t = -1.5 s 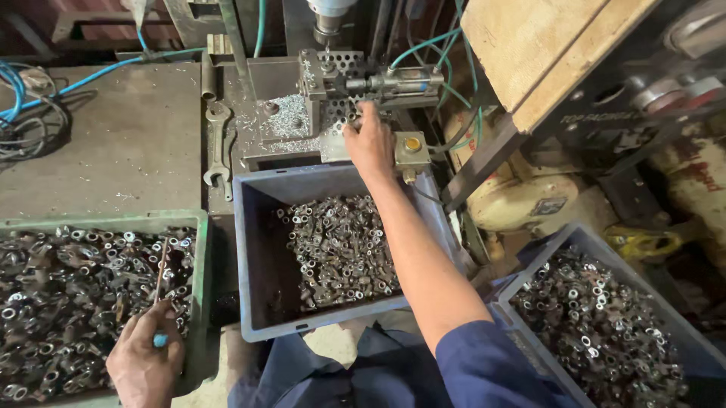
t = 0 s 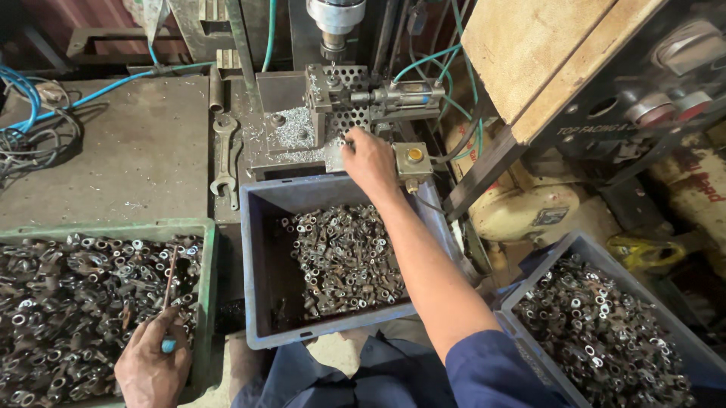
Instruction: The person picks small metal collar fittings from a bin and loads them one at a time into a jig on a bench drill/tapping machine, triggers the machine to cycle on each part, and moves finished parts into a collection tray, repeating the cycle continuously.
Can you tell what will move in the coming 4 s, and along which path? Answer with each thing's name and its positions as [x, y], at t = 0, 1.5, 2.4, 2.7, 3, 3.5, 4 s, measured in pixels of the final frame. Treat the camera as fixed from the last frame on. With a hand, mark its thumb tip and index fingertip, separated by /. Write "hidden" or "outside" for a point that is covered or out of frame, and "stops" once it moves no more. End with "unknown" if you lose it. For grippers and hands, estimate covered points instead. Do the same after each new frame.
blue-handled screwdriver: [168, 299] [167, 299] [138, 268] [150, 267] [141, 264] [132, 259] [134, 260]
small metal collar fitting: [346, 142] [342, 110] [335, 97] stops
left hand: [178, 325]/[174, 307] [179, 325]/[174, 311] [148, 298]/[149, 286] [169, 293]/[167, 288] [149, 296]/[146, 293] [133, 306]/[135, 290] [136, 305]/[136, 288]
right hand: [344, 147]/[350, 135] [346, 126]/[352, 108] [416, 260]/[426, 243] [414, 263]/[423, 248] stops

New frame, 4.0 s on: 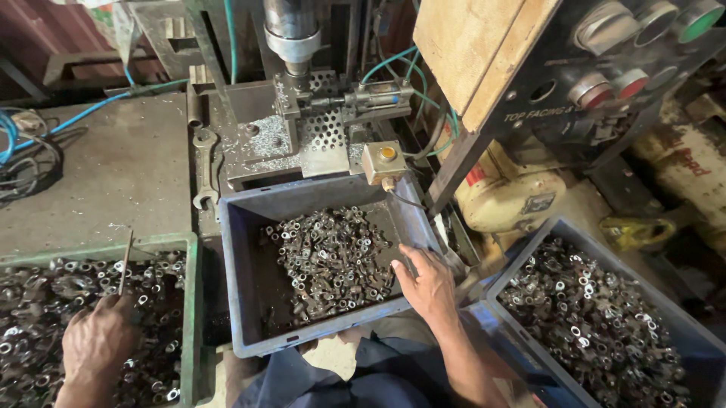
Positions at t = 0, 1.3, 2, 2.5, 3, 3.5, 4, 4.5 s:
blue-handled screwdriver: [123, 281] [273, 239] [296, 114] [306, 115] [248, 142] [269, 229] stops
small metal collar fitting: hidden [411, 240] [414, 241] [412, 244] [410, 236] [339, 113] [335, 120] [323, 115]
left hand: [128, 326]/[126, 309] [272, 265]/[266, 243] [272, 111]/[268, 117] [283, 117]/[276, 118] [272, 154]/[274, 144] [269, 239]/[267, 228] stops
right hand: [396, 262]/[402, 246] [423, 245]/[421, 234] [420, 253]/[423, 245] [420, 253]/[422, 246] [420, 245]/[418, 237] [351, 120]/[347, 110] [344, 125]/[341, 118] [331, 114]/[332, 113]

